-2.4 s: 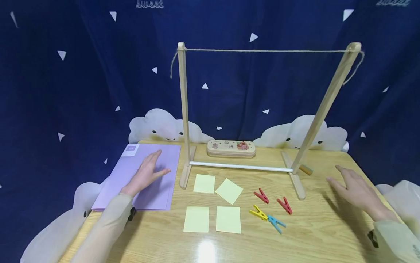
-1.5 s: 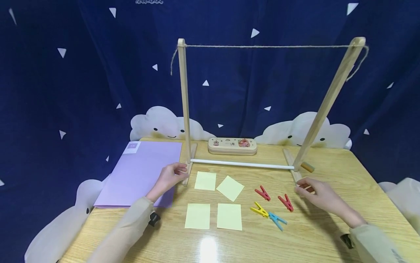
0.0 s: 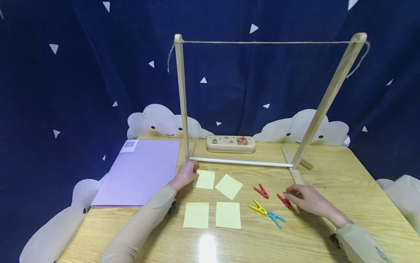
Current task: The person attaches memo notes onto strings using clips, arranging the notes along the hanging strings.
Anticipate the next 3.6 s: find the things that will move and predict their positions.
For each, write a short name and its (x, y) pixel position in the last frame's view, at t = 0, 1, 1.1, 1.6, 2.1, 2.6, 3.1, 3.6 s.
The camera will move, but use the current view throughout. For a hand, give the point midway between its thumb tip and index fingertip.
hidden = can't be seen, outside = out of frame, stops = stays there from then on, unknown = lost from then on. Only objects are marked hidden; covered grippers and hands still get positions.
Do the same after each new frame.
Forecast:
yellow memo note: (204, 179) (204, 178) (204, 178) (205, 178) (205, 173) (205, 165) (206, 139) (211, 106)
red clothespin: (285, 202) (283, 197) (283, 197) (283, 196) (285, 196) (281, 187) (271, 165) (260, 110)
left hand: (198, 172) (198, 172) (198, 172) (200, 169) (199, 164) (200, 154) (199, 128) (202, 94)
right hand: (285, 195) (281, 198) (281, 198) (281, 197) (282, 192) (279, 182) (272, 162) (262, 106)

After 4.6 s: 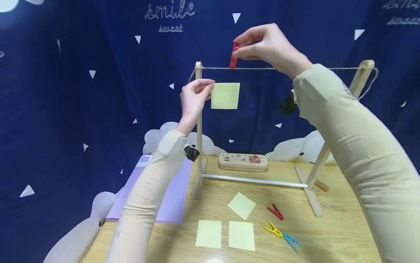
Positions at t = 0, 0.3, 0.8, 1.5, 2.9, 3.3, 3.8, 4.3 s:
red clothespin: (234, 56) (227, 56) (225, 62) (224, 69) stops
right hand: (236, 49) (229, 48) (225, 54) (225, 60) stops

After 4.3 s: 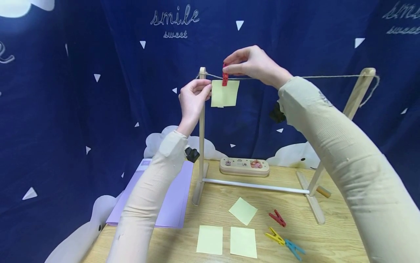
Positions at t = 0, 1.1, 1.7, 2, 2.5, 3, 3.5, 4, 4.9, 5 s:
left hand: (213, 83) (209, 103) (217, 146) (223, 164) (232, 186) (242, 194) (244, 198) (243, 198) (241, 194) (240, 193)
right hand: (226, 66) (253, 87) (277, 162) (284, 184) (283, 206) (282, 210) (281, 211) (278, 212) (274, 215) (274, 214)

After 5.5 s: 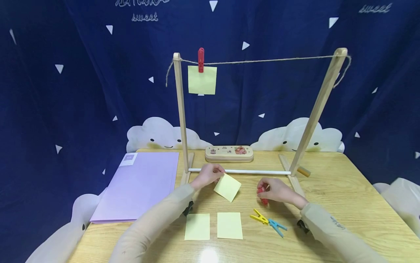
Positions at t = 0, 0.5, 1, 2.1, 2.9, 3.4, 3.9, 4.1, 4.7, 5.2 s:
yellow memo note: (228, 187) (232, 169) (234, 135) (241, 91) (238, 91) (238, 92) (235, 89) (236, 88) stops
red clothespin: (262, 196) (266, 178) (267, 140) (257, 54) (239, 50) (237, 56) (238, 58) (238, 60) (236, 61) (236, 62)
left hand: (226, 174) (229, 157) (227, 122) (230, 79) (227, 79) (227, 79) (225, 76) (225, 74) stops
right hand: (260, 193) (265, 175) (267, 137) (261, 48) (240, 42) (237, 48) (239, 49) (239, 51) (237, 54) (236, 55)

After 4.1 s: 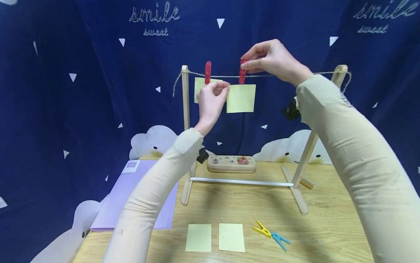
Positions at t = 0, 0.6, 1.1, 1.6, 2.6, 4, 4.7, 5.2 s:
left hand: (231, 86) (230, 83) (231, 83) (230, 83) (226, 98) (216, 180) (210, 216) (196, 221)
right hand: (244, 64) (242, 68) (242, 68) (242, 68) (252, 67) (276, 192) (282, 221) (284, 226)

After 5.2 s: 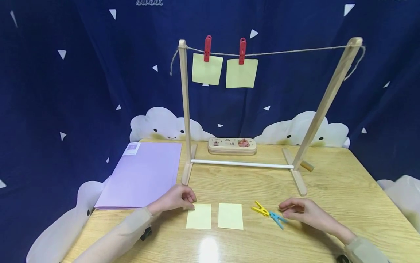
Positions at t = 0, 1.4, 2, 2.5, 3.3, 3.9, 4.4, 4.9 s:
yellow memo note: (199, 216) (198, 199) (209, 182) (232, 160) (272, 100) (280, 81) stops
blue clothespin: (277, 218) (278, 219) (284, 207) (285, 183) (306, 95) (298, 41) (286, 40) (281, 47)
left hand: (197, 204) (194, 188) (203, 172) (226, 148) (260, 88) (269, 70) stops
right hand: (283, 209) (283, 224) (288, 207) (290, 180) (314, 90) (307, 32) (292, 30) (286, 37)

